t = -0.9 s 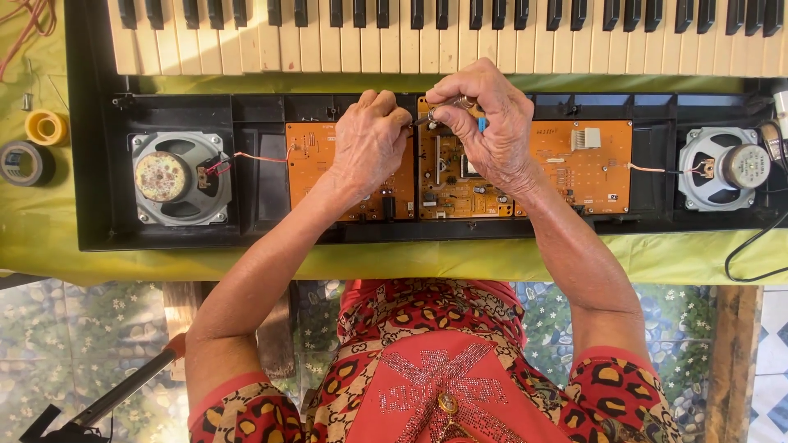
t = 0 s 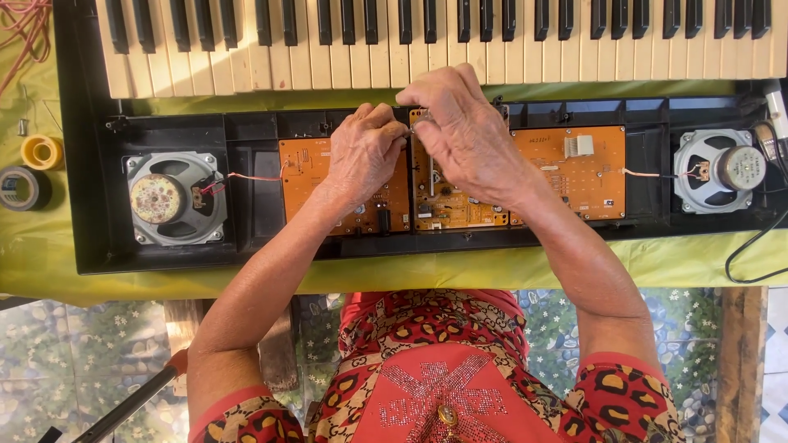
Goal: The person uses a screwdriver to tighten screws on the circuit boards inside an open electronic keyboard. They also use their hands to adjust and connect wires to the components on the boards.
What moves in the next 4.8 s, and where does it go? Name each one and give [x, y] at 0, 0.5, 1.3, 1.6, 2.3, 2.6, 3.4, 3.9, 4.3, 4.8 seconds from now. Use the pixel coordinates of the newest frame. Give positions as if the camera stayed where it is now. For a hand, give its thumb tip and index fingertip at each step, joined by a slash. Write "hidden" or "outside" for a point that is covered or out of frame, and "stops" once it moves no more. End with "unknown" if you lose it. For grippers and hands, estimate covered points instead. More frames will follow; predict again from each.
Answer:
screwdriver with metal-capped handle: [420, 119] [415, 122] [414, 120] [412, 123] [421, 115] [419, 126] [423, 107] [324, 127] stops
left hand: [398, 132]/[398, 133] [416, 128]/[408, 122] [409, 126]/[400, 127] [418, 130]/[411, 126] [394, 127]/[411, 127] [410, 131]/[403, 141] [300, 120]/[306, 117] [289, 155]/[294, 139] [288, 154]/[295, 140] [288, 144]/[291, 134]
right hand: [425, 123]/[405, 97] [408, 104]/[414, 104] [389, 131]/[393, 115] [412, 128]/[394, 116] [400, 131]/[416, 107] [409, 129]/[408, 126] [410, 115]/[405, 108] [310, 135]/[301, 124] [305, 139]/[296, 126] [304, 131]/[294, 118]

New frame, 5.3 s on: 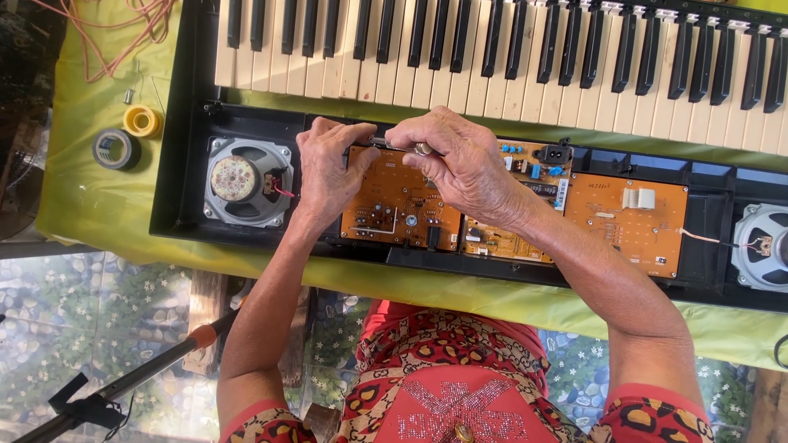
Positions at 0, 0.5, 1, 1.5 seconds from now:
screwdriver with metal-capped handle: [416, 148] [415, 160] [369, 215] [371, 183]
left hand: [379, 151]/[376, 132] [352, 158]/[358, 154] [349, 217]/[322, 146] [333, 189]/[343, 171]
right hand: [400, 151]/[394, 138] [414, 159]/[399, 154] [352, 223]/[345, 217] [364, 183]/[366, 177]

